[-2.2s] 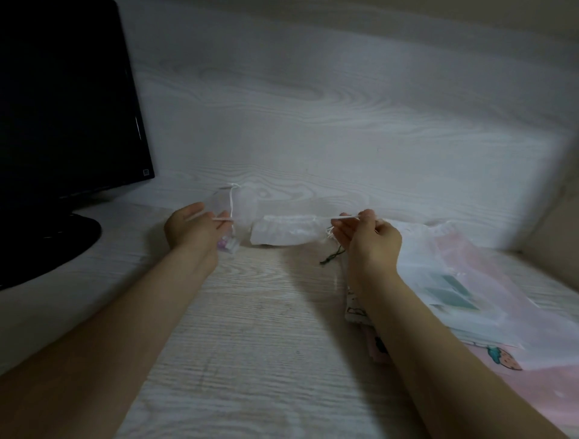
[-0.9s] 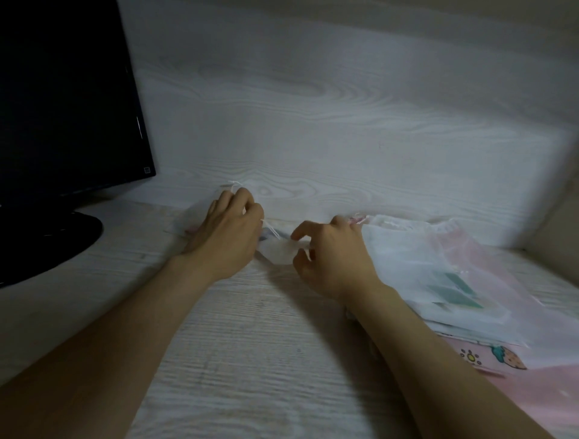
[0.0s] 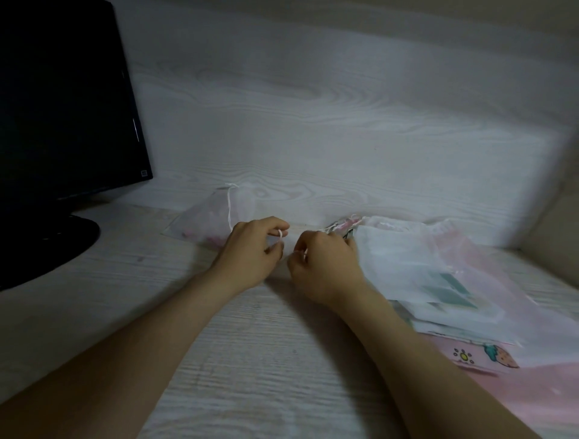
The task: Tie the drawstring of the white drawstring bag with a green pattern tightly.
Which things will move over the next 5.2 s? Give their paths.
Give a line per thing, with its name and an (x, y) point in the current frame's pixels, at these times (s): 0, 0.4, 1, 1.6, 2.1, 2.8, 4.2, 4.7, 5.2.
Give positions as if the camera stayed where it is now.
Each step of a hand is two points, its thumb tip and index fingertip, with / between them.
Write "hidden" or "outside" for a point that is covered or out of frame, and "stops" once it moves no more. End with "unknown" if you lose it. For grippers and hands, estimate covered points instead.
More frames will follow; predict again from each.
small white drawstring bag with a dark ring inside: (287, 248) (290, 260) (288, 261) (299, 259) (303, 267) (297, 265) (294, 254) (303, 260) (285, 251)
left hand: (281, 241)/(288, 223) (286, 248)/(291, 218) (281, 235)/(287, 212) (283, 240)/(299, 212) (305, 239)/(303, 233) (301, 243)/(300, 243) (288, 254)/(290, 234) (306, 245)/(305, 242) (271, 213)/(284, 228)
right hand: (297, 251)/(298, 253) (306, 240)/(299, 236) (300, 237)/(306, 262) (300, 229)/(295, 246) (315, 227)/(313, 235) (325, 225)/(311, 215) (309, 248)/(302, 246) (308, 234)/(299, 241) (304, 230)/(303, 245)

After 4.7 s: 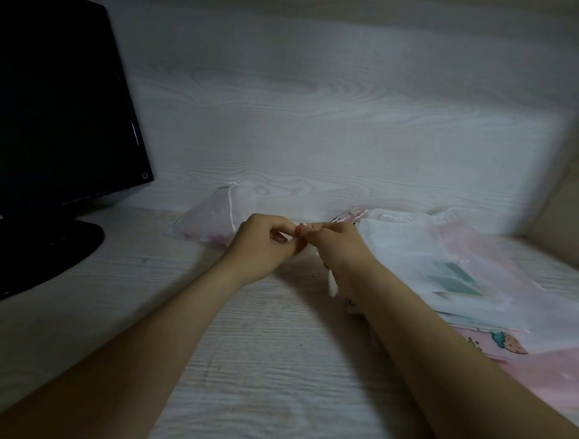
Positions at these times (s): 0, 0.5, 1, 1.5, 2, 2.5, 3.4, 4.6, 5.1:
small white drawstring bag with a dark ring inside: (306, 255) (287, 247) (277, 247) (295, 245) (294, 241) (293, 242) (283, 255) (290, 266) (291, 268)
left hand: (309, 239)/(307, 236) (272, 210)/(285, 223) (258, 197)/(248, 216) (293, 239)/(279, 233) (281, 228)/(274, 239) (285, 217)/(274, 236) (276, 212)/(263, 221) (295, 226)/(289, 249) (289, 237)/(294, 245)
right hand: (310, 229)/(301, 236) (305, 225)/(305, 240) (297, 226)/(292, 232) (309, 229)/(312, 244) (308, 234)/(310, 253) (300, 223)/(308, 241) (294, 244)/(303, 249) (300, 229)/(296, 238) (303, 228)/(303, 234)

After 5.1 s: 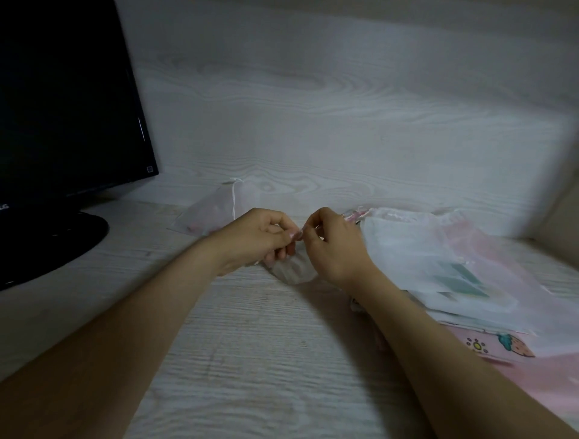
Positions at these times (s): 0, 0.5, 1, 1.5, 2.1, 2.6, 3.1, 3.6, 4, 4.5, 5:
small white drawstring bag with a dark ring inside: (295, 265) (300, 261) (303, 261) (297, 264) (293, 253) (289, 250) (293, 250) (299, 251) (296, 244) (295, 248) (295, 250)
left hand: (293, 234)/(298, 242) (293, 246)/(292, 256) (298, 252)/(297, 263) (295, 237)/(298, 252) (278, 254)/(296, 258) (279, 252)/(284, 233) (290, 238)/(287, 228) (300, 241)/(299, 231) (288, 222)/(283, 234) (281, 227)/(294, 223) (295, 236)/(290, 238)
right hand: (308, 225)/(307, 231) (319, 220)/(310, 217) (323, 214)/(313, 208) (305, 232)/(299, 217) (303, 249)/(290, 245) (303, 249)/(296, 251) (299, 237)/(302, 251) (306, 233)/(300, 239) (308, 228)/(302, 239) (304, 234)/(302, 241) (303, 236)/(300, 241)

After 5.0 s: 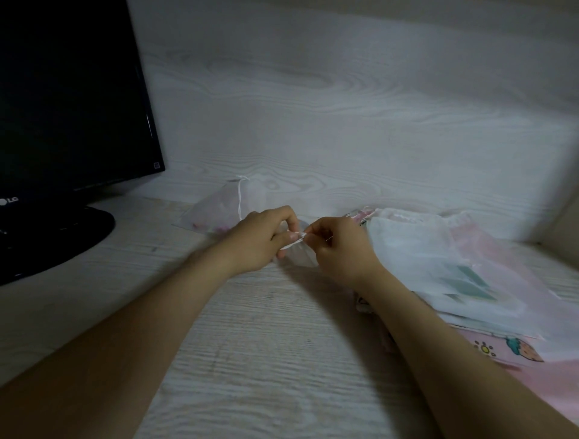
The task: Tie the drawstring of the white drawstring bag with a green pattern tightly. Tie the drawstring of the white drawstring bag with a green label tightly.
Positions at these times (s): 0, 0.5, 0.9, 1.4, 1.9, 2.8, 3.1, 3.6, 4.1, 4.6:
small white drawstring bag with a dark ring inside: (301, 249) (298, 241) (295, 240) (297, 227) (310, 213) (220, 212) (211, 217) (212, 210) stops
white drawstring bag with a green label: (422, 259) (422, 259) (422, 259) (422, 259) (422, 259) (422, 259) (422, 259) (422, 259) (425, 255) (308, 211)
left hand: (301, 234)/(296, 237) (280, 221)/(276, 223) (244, 224)/(273, 208) (258, 199)/(259, 198) (284, 210)/(288, 208) (199, 191)/(204, 192) (253, 214)/(230, 202) (277, 247)/(279, 243) (309, 261)/(315, 255) (287, 238)/(280, 188)
right hand: (309, 234)/(306, 240) (319, 236)/(319, 245) (318, 245)/(327, 253) (320, 218)/(318, 220) (357, 181)/(345, 186) (281, 261)/(272, 229) (281, 260)/(273, 235) (296, 239)/(298, 240) (368, 246)/(379, 214) (335, 229)/(317, 201)

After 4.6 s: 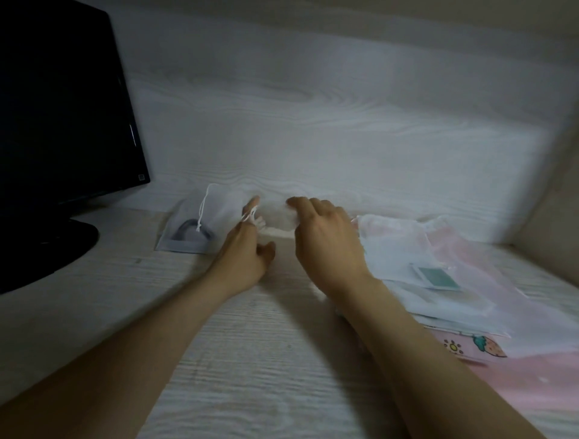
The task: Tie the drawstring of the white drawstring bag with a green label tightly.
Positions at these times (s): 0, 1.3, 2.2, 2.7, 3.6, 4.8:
white drawstring bag with a green label: (288, 220) (278, 222) (283, 234) (282, 248) (284, 245) (287, 271)
left hand: (271, 246)/(263, 198) (248, 220)/(254, 211) (208, 219)/(215, 209) (214, 222)/(222, 211) (244, 231)/(251, 231) (278, 258)/(292, 220)
right hand: (315, 237)/(297, 211) (312, 209)/(311, 209) (350, 217)/(346, 205) (352, 228)/(348, 215) (328, 242)/(312, 234) (285, 235)/(297, 267)

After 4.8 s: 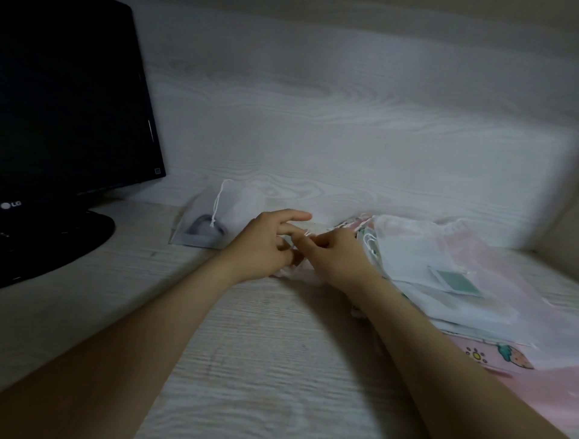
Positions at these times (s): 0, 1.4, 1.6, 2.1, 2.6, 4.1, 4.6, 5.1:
white drawstring bag with a green label: (303, 270) (301, 269) (300, 269) (293, 270) (299, 265) (302, 253) (298, 243) (304, 250)
left hand: (293, 256)/(308, 218) (306, 243)/(305, 257) (303, 236)/(306, 251) (301, 231)/(306, 242) (293, 245)/(294, 231) (311, 242)/(291, 231) (292, 239)/(276, 253) (285, 218)/(284, 240)
right hand: (301, 233)/(312, 266) (330, 223)/(330, 202) (321, 227)/(315, 207) (294, 238)/(296, 212) (314, 233)/(313, 242) (318, 232)/(314, 238) (319, 237)/(310, 249) (309, 228)/(309, 248)

